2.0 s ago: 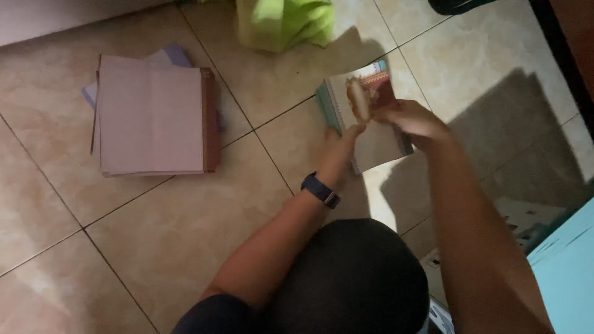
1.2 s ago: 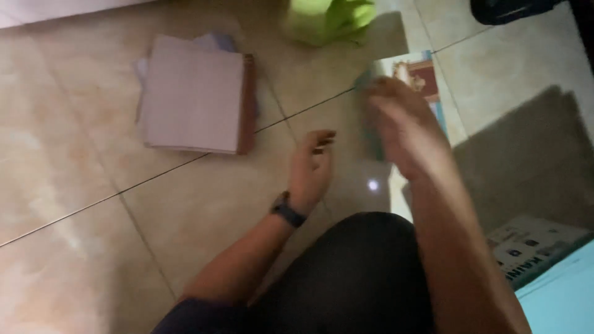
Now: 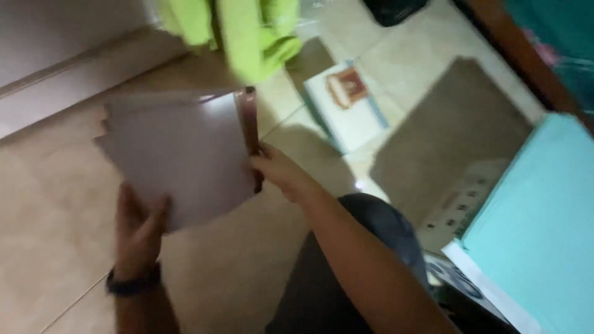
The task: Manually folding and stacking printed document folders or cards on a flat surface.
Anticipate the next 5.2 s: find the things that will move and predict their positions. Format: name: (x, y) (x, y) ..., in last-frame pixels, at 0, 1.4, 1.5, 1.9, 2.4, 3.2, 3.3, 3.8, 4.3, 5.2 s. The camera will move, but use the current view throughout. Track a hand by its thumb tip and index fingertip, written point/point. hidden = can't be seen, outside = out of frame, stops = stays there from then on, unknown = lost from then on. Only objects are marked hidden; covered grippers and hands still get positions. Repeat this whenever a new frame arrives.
stack of unfolded pale pink sheets: (181, 156) outside outside outside outside (561, 292) stops
purple and gold folding card: hidden hidden hidden hidden hidden hidden hidden outside outside (548, 275)
left hand: (163, 203)/(152, 185) (568, 294)/outside (577, 298)/outside (592, 296)/(573, 255) (572, 291)/(558, 256) (548, 304)/(555, 281) (546, 302)/(550, 278) (544, 295)/(553, 281) (528, 292)/(539, 279) (521, 272)/(544, 254)
right hand: (251, 163)/(243, 150) outside (574, 327)/(592, 308) (583, 319)/(588, 316) (559, 317)/(563, 314) (542, 316)/(573, 307) (536, 326)/(570, 304) (580, 333)/outside outside (520, 271)/(548, 247)

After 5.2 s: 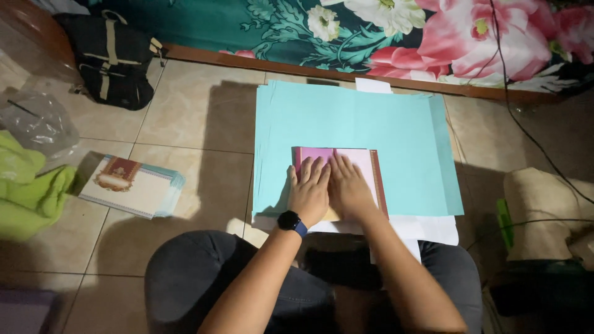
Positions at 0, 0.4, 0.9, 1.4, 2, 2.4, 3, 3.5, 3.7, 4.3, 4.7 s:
purple and gold folding card: (318, 184) (316, 186) (352, 166) (448, 159) (439, 166) stops
purple and gold folding card: hidden hidden hidden hidden (344, 184) (347, 182) (345, 183) (319, 186) stops
left hand: (325, 189)/(328, 166) (321, 184)/(319, 160) (334, 179)/(324, 154) (353, 202)/(348, 179) (344, 192)/(342, 174) (342, 193)/(342, 175) (341, 199)/(341, 179) (327, 179)/(334, 155) (331, 188)/(332, 167) (331, 188)/(324, 163) (330, 181)/(324, 158)
right hand: (331, 187)/(331, 158) (329, 237)/(336, 204) (357, 189)/(358, 183) (446, 167)/(465, 165) (365, 195)/(383, 178) (377, 194)/(390, 176) (369, 188)/(375, 188) (338, 219)/(334, 195) (337, 216)/(334, 186) (336, 247)/(341, 218) (332, 186)/(337, 183)

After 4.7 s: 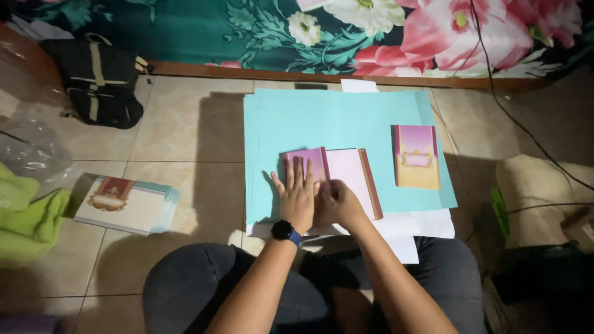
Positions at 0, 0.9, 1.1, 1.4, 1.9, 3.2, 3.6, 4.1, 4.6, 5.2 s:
purple and gold folding card: (310, 185) (408, 161) (408, 161) (408, 161) (408, 161) (408, 161) hidden hidden hidden hidden
purple and gold folding card: hidden (335, 182) (337, 182) (333, 182) (303, 190) (324, 172) (413, 161) (408, 164) stops
purple and gold folding card: hidden hidden hidden hidden hidden hidden hidden (336, 183) (327, 187) (311, 194)
left hand: (319, 182)/(311, 160) (336, 204)/(337, 180) (337, 202)/(334, 177) (332, 205)/(329, 189) (321, 177)/(305, 144) (329, 182)/(324, 160) (350, 214)/(335, 179) (338, 204)/(331, 177) (329, 208)/(325, 193) (311, 196)/(316, 172)
right hand: (321, 187)/(326, 183) (358, 193)/(369, 175) (371, 189)/(377, 177) (375, 186)/(376, 182) (324, 230)/(318, 207) (351, 194)/(351, 189) (432, 174)/(447, 162) (371, 194)/(379, 175) (344, 195)/(353, 196) (335, 201)/(322, 180)

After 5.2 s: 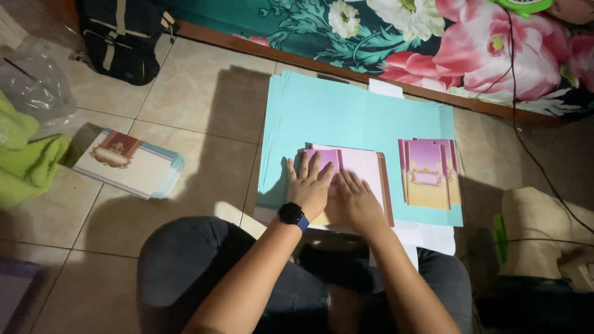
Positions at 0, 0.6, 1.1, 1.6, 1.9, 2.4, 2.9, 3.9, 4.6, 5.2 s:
purple and gold folding card: (323, 186) (331, 179) (424, 163) (416, 173) (416, 173) (416, 173) (416, 173) (416, 173) hidden hidden
purple and gold folding card: hidden hidden hidden (352, 176) (352, 179) (353, 178) (325, 184) (324, 181) (430, 172) (424, 173)
left hand: (323, 188)/(331, 165) (330, 178)/(334, 157) (365, 222)/(362, 184) (368, 216)/(356, 181) (364, 201)/(350, 180) (347, 198)/(349, 182) (301, 163)/(301, 142) (330, 181)/(332, 158) (362, 215)/(360, 183) (357, 206)/(352, 176)
right hand: (347, 198)/(337, 174) (355, 208)/(353, 197) (443, 183)/(446, 175) (393, 181)/(393, 181) (399, 195)/(401, 184) (396, 193)/(399, 190) (347, 215)/(340, 197) (348, 218)/(346, 206) (446, 192)/(448, 192) (389, 196)/(395, 187)

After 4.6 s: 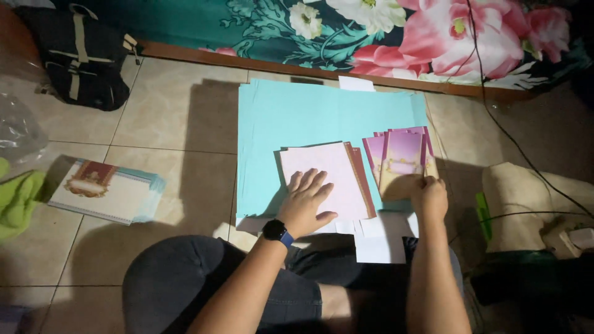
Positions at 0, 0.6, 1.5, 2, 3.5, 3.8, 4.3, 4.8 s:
purple and gold folding card: hidden (325, 182) (299, 180) (305, 180) (292, 191) (296, 188) (298, 178) (304, 187)
left hand: (338, 216)/(332, 184) (332, 207)/(324, 178) (283, 181)/(272, 149) (313, 189)/(314, 171) (297, 189)/(294, 167) (297, 182)/(293, 161) (302, 179)/(307, 159) (303, 182)/(291, 171)
right hand: (419, 183)/(422, 182) (362, 194)/(367, 184) (320, 213)/(314, 200) (315, 214)/(305, 193) (297, 175)/(301, 153) (317, 198)/(324, 180) (309, 196)/(314, 183) (310, 197)/(325, 174)

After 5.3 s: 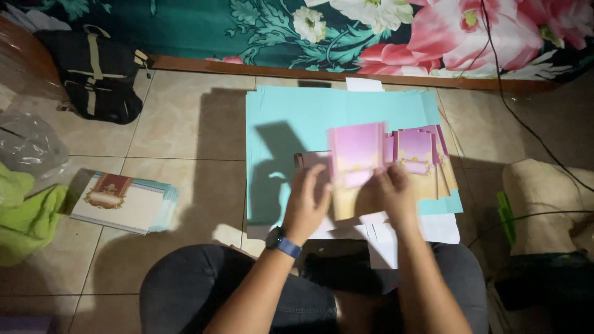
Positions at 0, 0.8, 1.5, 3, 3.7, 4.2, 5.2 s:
purple and gold folding card: (358, 172) (406, 182) (406, 182) (406, 182) (406, 182) hidden hidden
purple and gold folding card: hidden (337, 188) (324, 193) (309, 198) (313, 200) (406, 156) (411, 180)
purple and gold folding card: hidden hidden hidden hidden hidden (335, 193) (323, 196)
left hand: (329, 185)/(322, 165) (345, 219)/(340, 202) (333, 213)/(334, 195) (313, 203)/(310, 178) (315, 203)/(312, 177) (353, 217)/(340, 183) (331, 215)/(342, 199)
right hand: (378, 172)/(380, 172) (371, 193)/(379, 180) (354, 199)/(349, 188) (319, 184)/(320, 160) (339, 217)/(337, 215) (429, 185)/(430, 180) (358, 208)/(326, 197)

